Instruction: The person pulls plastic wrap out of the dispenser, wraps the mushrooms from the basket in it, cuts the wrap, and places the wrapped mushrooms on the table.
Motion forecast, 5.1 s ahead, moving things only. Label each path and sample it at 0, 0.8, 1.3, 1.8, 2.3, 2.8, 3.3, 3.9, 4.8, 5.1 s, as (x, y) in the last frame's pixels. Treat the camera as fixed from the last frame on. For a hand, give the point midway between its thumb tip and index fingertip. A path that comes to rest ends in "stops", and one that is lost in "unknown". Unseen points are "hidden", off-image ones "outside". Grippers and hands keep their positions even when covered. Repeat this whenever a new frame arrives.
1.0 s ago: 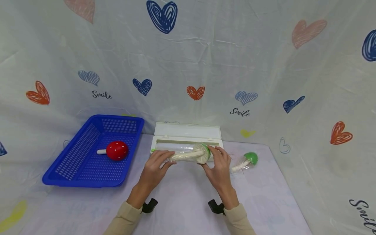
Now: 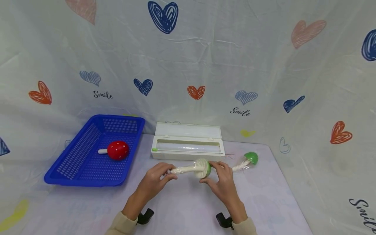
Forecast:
green-capped toy mushroom in plastic wrap: (194, 169) (188, 171) (186, 169) (184, 171) (175, 170) stops
green slide cutter of the dispenser: (154, 149) (154, 149) (154, 149) (154, 149) (154, 149) (154, 149) (154, 149) (153, 147) (167, 148) (169, 149)
left hand: (174, 175) (171, 178) (171, 174) (157, 161) (156, 147) (158, 147) stops
right hand: (203, 175) (197, 174) (195, 173) (195, 171) (193, 165) (173, 152) (157, 147) (152, 149) (166, 149) (166, 150)

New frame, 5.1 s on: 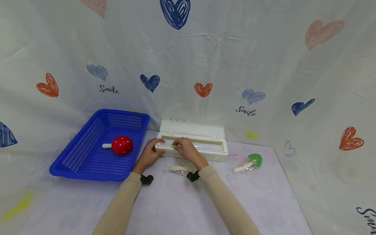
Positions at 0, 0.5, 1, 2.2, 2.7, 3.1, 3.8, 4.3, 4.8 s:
green slide cutter of the dispenser: (173, 147) (174, 147) (184, 148) (201, 149) (207, 150) (210, 150) (220, 152) (222, 152) (226, 152)
right hand: (170, 148) (171, 148) (181, 150) (199, 152) (205, 152) (210, 152) (221, 153) (223, 153) (225, 151)

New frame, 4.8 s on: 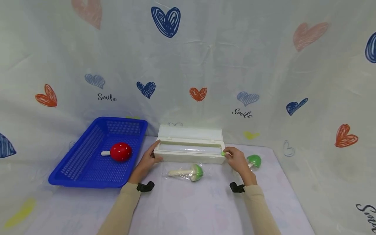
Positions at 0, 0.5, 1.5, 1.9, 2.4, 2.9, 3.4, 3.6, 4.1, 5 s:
green-capped toy mushroom in plastic wrap: (188, 172) (189, 172) (188, 179) (186, 175) (187, 177) (186, 177) (188, 174) (189, 174) (195, 175) (222, 170)
left hand: (157, 149) (170, 173) (171, 185) (171, 181) (168, 182) (168, 183) (169, 181) (169, 182) (176, 182) (207, 183)
right hand: (223, 153) (203, 175) (198, 172) (199, 173) (199, 172) (197, 174) (200, 173) (200, 174) (208, 174) (234, 164)

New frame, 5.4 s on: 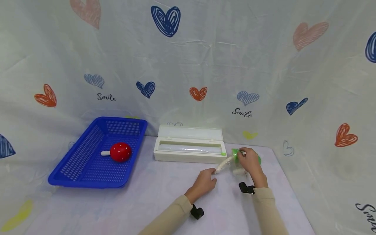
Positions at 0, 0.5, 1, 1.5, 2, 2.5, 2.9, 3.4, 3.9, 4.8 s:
green-capped toy mushroom in plastic wrap: (229, 160) (233, 158) (234, 157) (237, 156) stops
left hand: (214, 178) (225, 176) (224, 178) (194, 156) (173, 153) (169, 150) (168, 152) (169, 146) stops
right hand: (239, 153) (238, 149) (240, 148) (220, 147) (206, 153) (205, 152) (205, 151) (206, 149) stops

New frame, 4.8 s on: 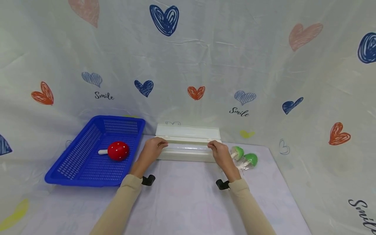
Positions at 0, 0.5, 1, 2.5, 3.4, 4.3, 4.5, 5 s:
clear plastic wrap sheet: (188, 148) (188, 148) (188, 149) (188, 157) (187, 173) (189, 174) (188, 172) (185, 176)
left hand: (165, 145) (164, 147) (163, 149) (160, 164) (159, 193) (158, 196) (157, 198) (152, 198)
right hand: (206, 147) (208, 149) (210, 151) (213, 167) (208, 196) (220, 185) (214, 183) (209, 190)

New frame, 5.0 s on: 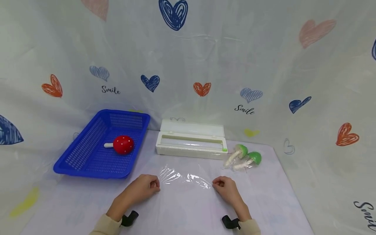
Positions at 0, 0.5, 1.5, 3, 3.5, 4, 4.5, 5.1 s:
red toy mushroom with white dots: (122, 145) (122, 145) (122, 145) (125, 141) (125, 127) (149, 128) (180, 147) (196, 164)
left hand: (156, 192) (139, 158) (110, 133) (108, 144) (107, 132) (132, 133) (165, 150) (183, 166)

